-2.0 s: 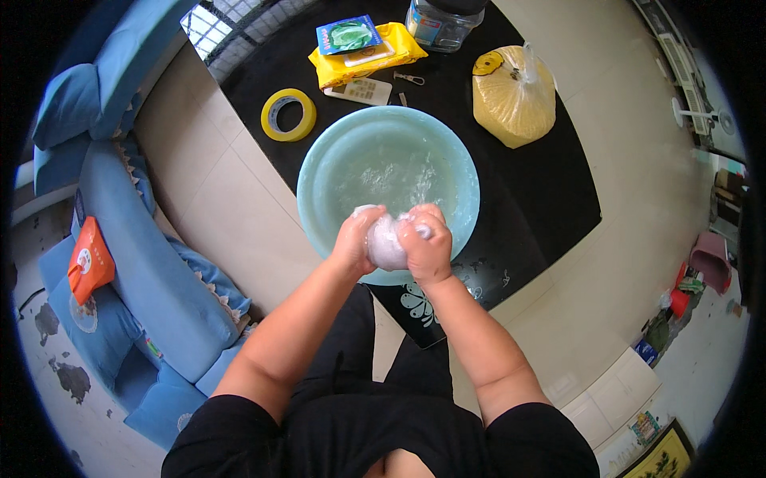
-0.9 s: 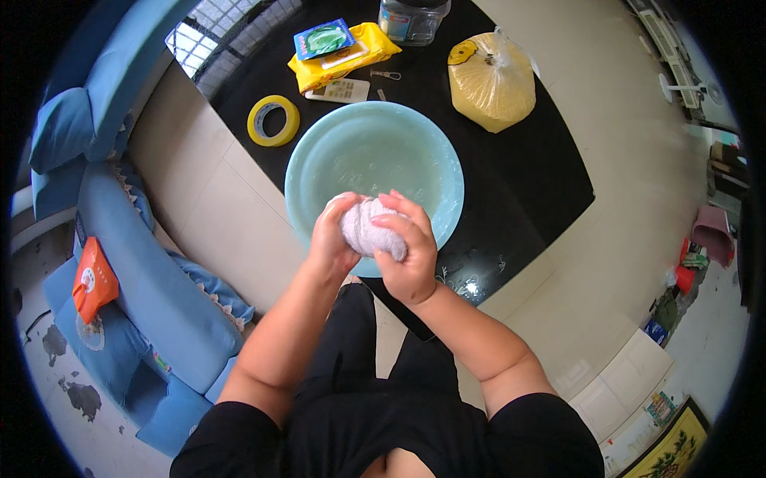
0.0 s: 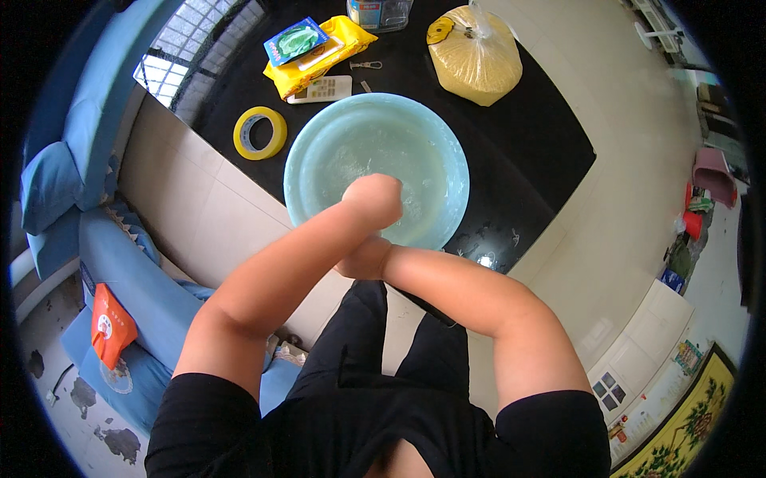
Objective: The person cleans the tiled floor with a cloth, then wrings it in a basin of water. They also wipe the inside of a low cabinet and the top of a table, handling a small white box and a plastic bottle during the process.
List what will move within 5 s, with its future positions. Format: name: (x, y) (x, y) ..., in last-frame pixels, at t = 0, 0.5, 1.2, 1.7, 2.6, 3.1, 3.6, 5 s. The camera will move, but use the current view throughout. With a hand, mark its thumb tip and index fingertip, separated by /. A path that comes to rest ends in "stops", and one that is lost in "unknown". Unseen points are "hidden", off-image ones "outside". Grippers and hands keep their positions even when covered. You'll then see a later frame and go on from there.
pale lilac cloth: (380, 233) (394, 241) (371, 323) (274, 311) (220, 255) (229, 232) (222, 205) (196, 154)
left hand: (386, 206)/(385, 205) (363, 242)/(375, 221) (323, 400)/(333, 367) (244, 401)/(239, 367) (154, 292)/(151, 275) (165, 239)/(164, 221) (164, 192)/(169, 186) (192, 148)/(197, 131)
right hand: (339, 262)/(338, 254) (408, 283)/(427, 248) (416, 375)/(403, 355) (268, 360)/(260, 338) (200, 258)/(206, 243) (215, 250)/(221, 233) (219, 210)/(221, 201) (258, 139)/(260, 137)

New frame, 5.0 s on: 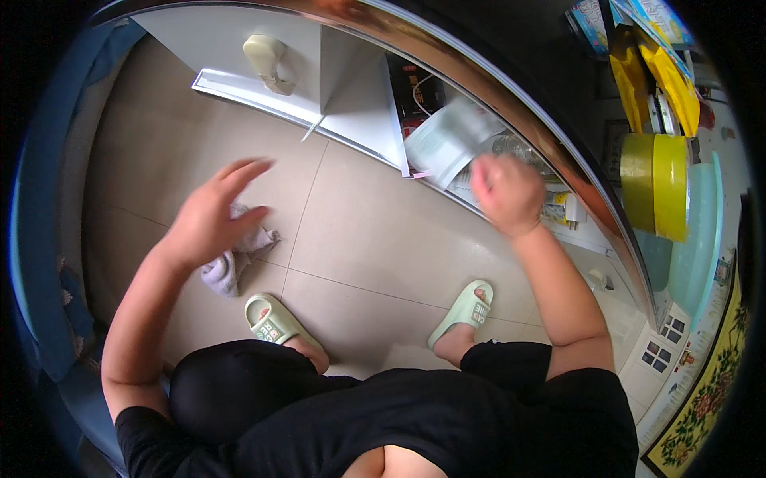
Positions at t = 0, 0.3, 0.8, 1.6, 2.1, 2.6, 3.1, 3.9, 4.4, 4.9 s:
green and white paper packets: (452, 140) (352, 247) (313, 216) (310, 195) (295, 191) (304, 212) (297, 210) (249, 203) (284, 239) (296, 230)
small white printed packet: hidden (288, 305) (288, 305) (288, 305) (288, 305) (288, 305) (288, 305) (286, 293) (289, 253) hidden
left hand: (264, 217)/(266, 167) (333, 255)/(344, 238) (316, 216)/(319, 213) (275, 199)/(314, 198) (286, 199)/(301, 199) (288, 204)/(301, 198) (281, 190)/(306, 192) (237, 206)/(245, 198) (272, 220)/(289, 215) (285, 230)/(300, 221)
right hand: (476, 170)/(481, 165) (413, 228)/(421, 211) (483, 167)/(488, 172) (309, 235)/(306, 227) (377, 165)/(371, 168) (473, 123)/(480, 121) (323, 260)/(321, 252) (304, 320)/(298, 312) (302, 246)/(297, 214) (316, 226)/(327, 199)

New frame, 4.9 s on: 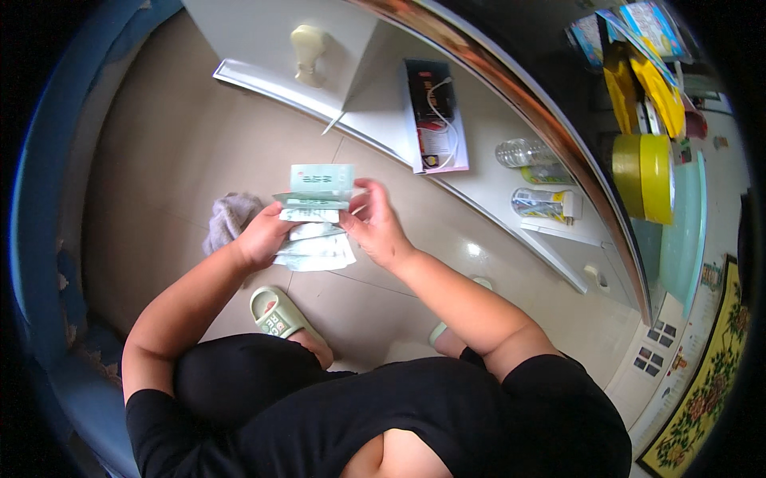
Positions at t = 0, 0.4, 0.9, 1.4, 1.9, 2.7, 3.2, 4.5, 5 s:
green and white paper packets: (318, 215) (329, 232) (327, 226) (334, 230) (459, 139) (440, 146) (382, 212) hidden hidden
open blue and pink box: (436, 117) (436, 117) (436, 117) (436, 117) (436, 117) (435, 125) (350, 184) outside (250, 1)
white cabinet door with cream handle: (291, 43) (291, 43) (291, 43) (291, 43) (291, 43) (273, 39) (182, 109) (180, 93) (188, 94)
left hand: (306, 215)/(319, 209) (299, 198)/(328, 208) (313, 219)/(314, 211) (321, 236)/(326, 218) (322, 227)/(320, 214) (320, 90)/(303, 62) (155, 178)/(171, 145) (144, 144)/(176, 138) (160, 148)/(174, 134)
right hand: (338, 212)/(348, 188) (355, 221)/(341, 220) (347, 229)/(336, 212) (373, 231)/(355, 217) (467, 154)/(470, 150) (452, 164)/(453, 164) (397, 227)/(393, 221) outside (336, 195)/(336, 184)

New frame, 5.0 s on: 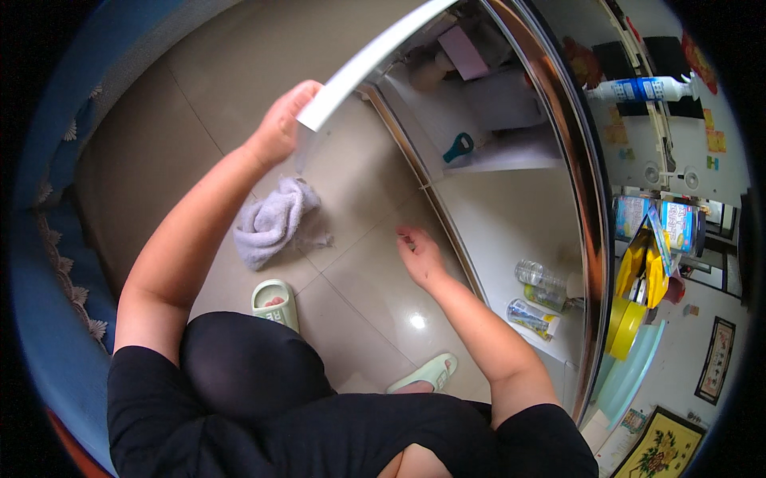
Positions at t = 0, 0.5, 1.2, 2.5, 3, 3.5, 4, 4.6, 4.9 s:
pale lilac cloth: (276, 222) (276, 222) (276, 222) (353, 105) (418, 176) (403, 221) (476, 274) (526, 168) (510, 159)
white cabinet door with cream handle: (359, 74) (324, 79) (439, 117) (441, 103) stops
thin white sticks: (431, 183) (423, 187) (432, 222) (480, 278) stops
left hand: (310, 101)/(321, 96) (312, 114)/(315, 91) (409, 161)/(404, 142) (355, 70)/(344, 66) (419, 200)/(410, 193) (395, 200)/(395, 200) (468, 331)/(486, 320) (369, 306)/(371, 287) (366, 311)/(366, 294)
right hand: (397, 241)/(398, 230) (426, 190)/(428, 177) (436, 245)/(438, 224) (416, 304)/(413, 300) (432, 235)/(422, 231) (483, 261)/(475, 258) (501, 251)/(465, 238) (511, 154)/(525, 141) (492, 143)/(504, 131)

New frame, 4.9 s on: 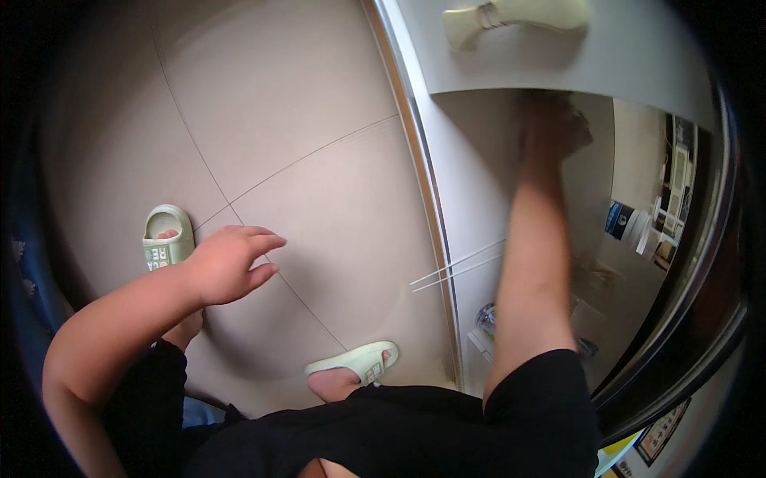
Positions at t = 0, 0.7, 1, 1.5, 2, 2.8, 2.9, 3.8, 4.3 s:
pale lilac cloth: (553, 124) (516, 142) (440, 149) (302, 325) (483, 242) (413, 154) (389, 225) (448, 321) (440, 223)
thin white sticks: (456, 266) (456, 266) (456, 266) (443, 257) (414, 117) (401, 79) (408, 94) hidden hidden
left hand: (271, 271)/(281, 244) (330, 275)/(341, 258) (418, 256)/(427, 241) (442, 258)/(428, 261) (403, 127)/(398, 121) (387, 87)/(379, 73) (391, 105)/(396, 76) (556, 201)/(564, 169) (535, 136)/(542, 103)
right hand: (534, 96)/(553, 90) (503, 119)/(544, 113) (416, 150)/(444, 121) (311, 340)/(300, 310) (488, 244)/(503, 232) (403, 197)/(406, 168) (382, 260)/(376, 241) (463, 355)/(485, 337) (434, 271)/(440, 249)

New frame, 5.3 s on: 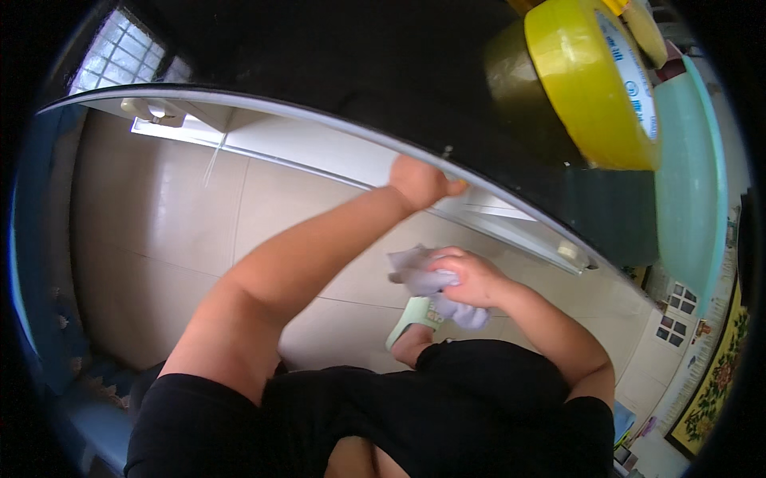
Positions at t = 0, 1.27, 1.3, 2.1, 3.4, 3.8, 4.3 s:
pale lilac cloth: (433, 282) (427, 153) (427, 153) (427, 153) (460, 200) (371, 118) (415, 203)
light bulb in yellow blister pack: (456, 191) (220, 106) stops
left hand: (463, 185)/(451, 153) (254, 145)/(233, 129) (253, 147)/(234, 129) (278, 169)/(274, 150) (305, 196)/(309, 185) (299, 198)/(303, 189) (316, 197)/(319, 156)
right hand: (447, 289)/(429, 269) (476, 117)/(503, 128) (478, 116)/(506, 124) (380, 132)/(386, 98) (457, 165)/(478, 146) (340, 137)/(349, 112) (419, 230)/(409, 201)

